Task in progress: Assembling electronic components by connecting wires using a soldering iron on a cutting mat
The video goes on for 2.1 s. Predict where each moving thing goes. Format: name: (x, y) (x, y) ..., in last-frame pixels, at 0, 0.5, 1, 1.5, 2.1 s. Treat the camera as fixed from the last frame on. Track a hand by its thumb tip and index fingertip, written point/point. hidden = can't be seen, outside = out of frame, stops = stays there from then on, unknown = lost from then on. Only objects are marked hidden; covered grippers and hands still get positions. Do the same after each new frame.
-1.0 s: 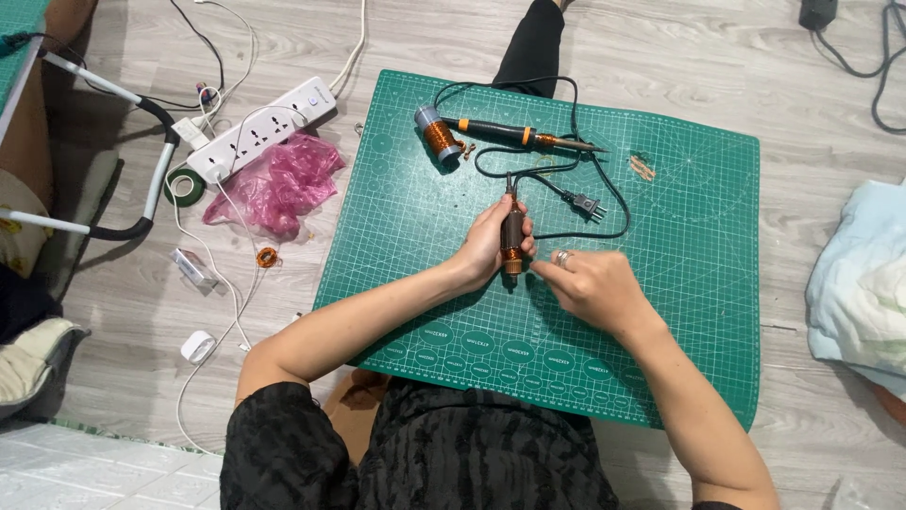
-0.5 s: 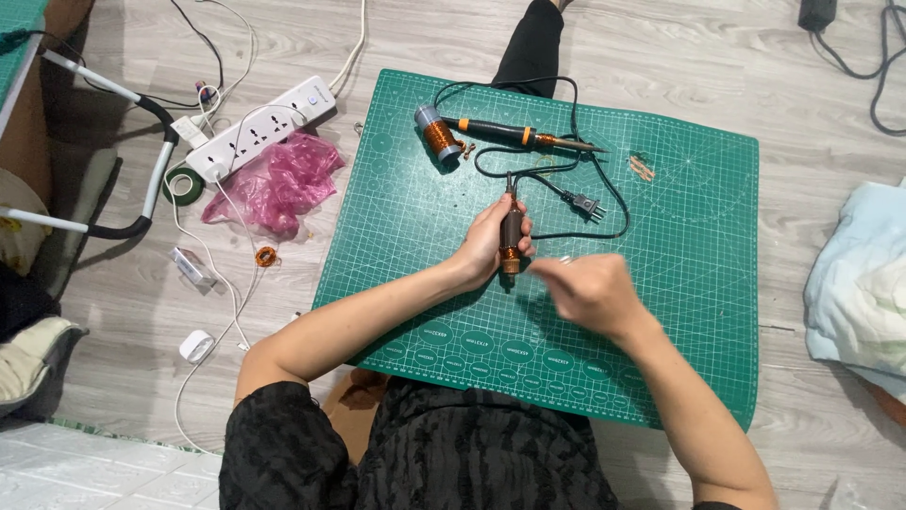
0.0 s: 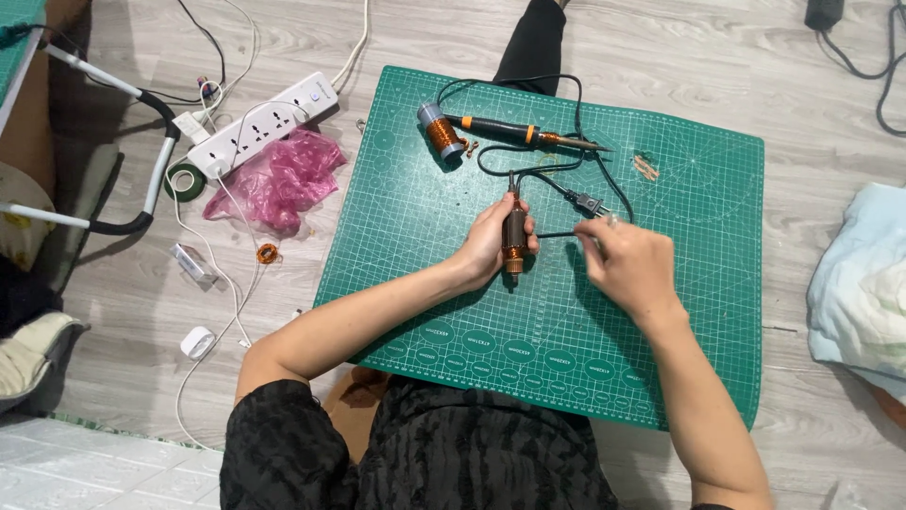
right hand: (580, 235)/(578, 234) (535, 260)/(536, 252) (531, 272)/(526, 267) (529, 292)/(521, 295) (606, 230)/(591, 237)

